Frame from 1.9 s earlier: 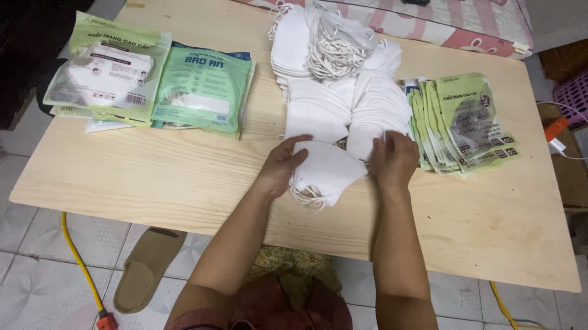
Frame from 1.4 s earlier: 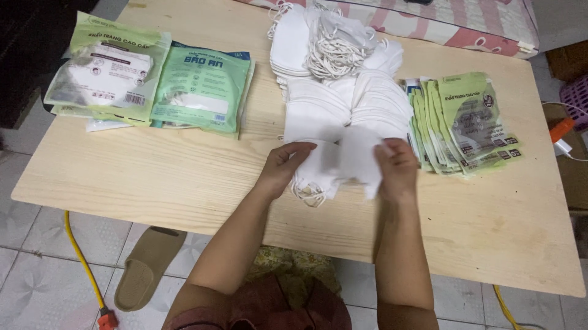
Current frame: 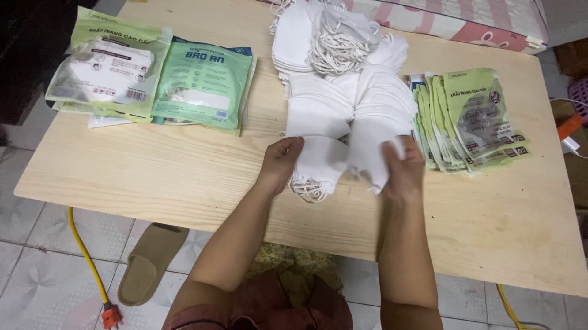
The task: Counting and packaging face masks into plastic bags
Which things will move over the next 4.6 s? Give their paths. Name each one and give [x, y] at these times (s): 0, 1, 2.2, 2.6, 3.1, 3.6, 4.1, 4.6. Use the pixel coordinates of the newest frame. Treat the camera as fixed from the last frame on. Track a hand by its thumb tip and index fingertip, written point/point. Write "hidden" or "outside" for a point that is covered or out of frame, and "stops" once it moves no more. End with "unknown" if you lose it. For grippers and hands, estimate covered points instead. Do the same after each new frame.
white face mask: hidden [376, 134] [348, 158] hidden hidden hidden hidden hidden
white face mask: hidden hidden hidden hidden [374, 133] [373, 133] [374, 135] [337, 161]
left hand: [299, 139]/[305, 141] [306, 142]/[311, 141] [306, 142]/[311, 143] [304, 142]/[311, 144] [307, 144]/[312, 142] [309, 145]/[313, 142] [308, 146]/[312, 144] [305, 140]/[311, 141]
right hand: [381, 141]/[393, 142] [382, 141]/[406, 124] [361, 147]/[368, 144] [344, 154]/[349, 154] [378, 136]/[394, 125] [371, 141]/[388, 131] [388, 134]/[395, 134] [348, 153]/[352, 151]

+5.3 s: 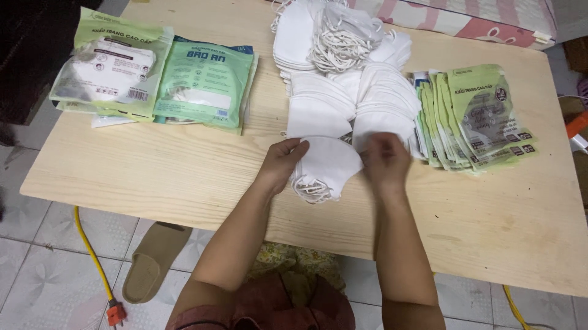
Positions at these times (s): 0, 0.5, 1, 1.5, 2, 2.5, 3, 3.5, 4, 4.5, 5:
white face mask: hidden [375, 136] [335, 160] hidden hidden hidden hidden hidden hidden hidden hidden
white face mask: hidden hidden hidden hidden [379, 126] [398, 123] [332, 165] hidden hidden hidden hidden
white face mask: hidden hidden hidden hidden hidden hidden hidden [378, 128] [377, 130] [394, 131] hidden
right hand: [369, 138]/[373, 131] [395, 133]/[404, 134] [359, 144]/[364, 142] [349, 152]/[355, 150] [377, 137]/[410, 114] [426, 135]/[433, 135] [346, 157]/[348, 156] [379, 134]/[413, 112] [389, 132]/[405, 122] [423, 133]/[429, 135] [354, 149]/[356, 148]

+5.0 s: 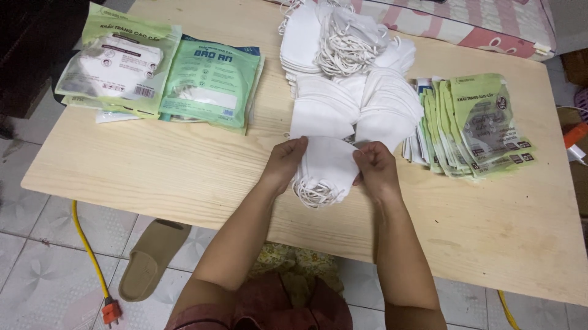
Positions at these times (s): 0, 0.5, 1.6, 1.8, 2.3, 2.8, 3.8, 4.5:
stack of white face masks: [326, 169] [322, 168] [276, 136] [293, 143] [300, 160] [291, 161] [296, 164] [299, 164]
white face mask: hidden hidden hidden hidden [341, 136] [336, 155] hidden hidden
left hand: [306, 140]/[314, 146] [294, 136]/[301, 127] [255, 115]/[258, 112] [268, 120]/[272, 119] [283, 136]/[289, 134] [282, 138]/[287, 135] [281, 136]/[290, 134] [283, 135]/[294, 138]
right hand: [357, 153]/[359, 151] [374, 145]/[375, 146] [335, 137]/[350, 113] [335, 132]/[350, 113] [358, 127]/[365, 126] [360, 143]/[368, 133] [320, 149]/[322, 139] [317, 147]/[319, 139]

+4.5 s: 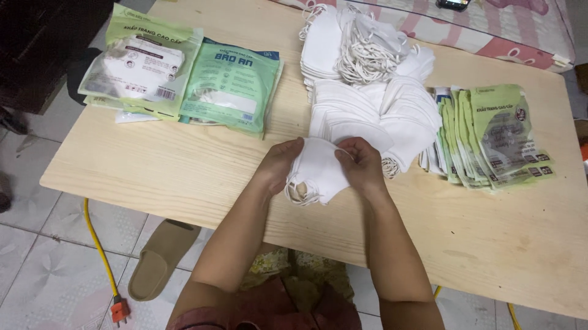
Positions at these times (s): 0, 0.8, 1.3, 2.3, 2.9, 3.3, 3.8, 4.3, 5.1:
white face mask: hidden hidden hidden hidden hidden [354, 136] [372, 133] [332, 163] hidden
right hand: [336, 153]/[339, 145] [335, 154]/[337, 146] [349, 142]/[354, 137] [345, 150]/[351, 144] [363, 141]/[379, 124] [362, 145]/[379, 126] [401, 134]/[409, 136] [349, 154]/[356, 147] [362, 140]/[373, 131]

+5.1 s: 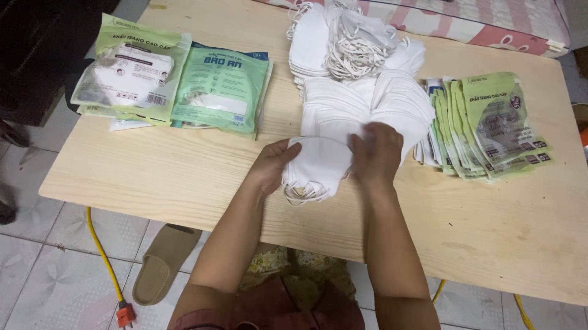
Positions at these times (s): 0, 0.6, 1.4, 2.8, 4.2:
white face mask: hidden [350, 134] [327, 161] hidden hidden
right hand: [355, 137]/[365, 127] [368, 129]/[377, 132] [343, 152]/[347, 142] [354, 141]/[369, 123] [368, 137]/[383, 126]

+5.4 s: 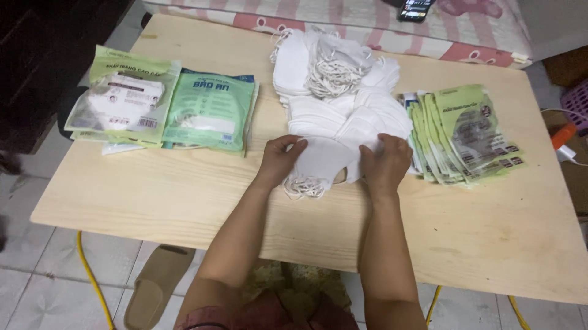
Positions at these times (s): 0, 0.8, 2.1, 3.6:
left hand: [306, 145]/[306, 143] [300, 144]/[302, 141] [311, 154]/[316, 150] [305, 150]/[312, 148]
right hand: [363, 148]/[380, 137] [364, 151]/[380, 143] [335, 150]/[339, 146] [338, 158]/[341, 155]

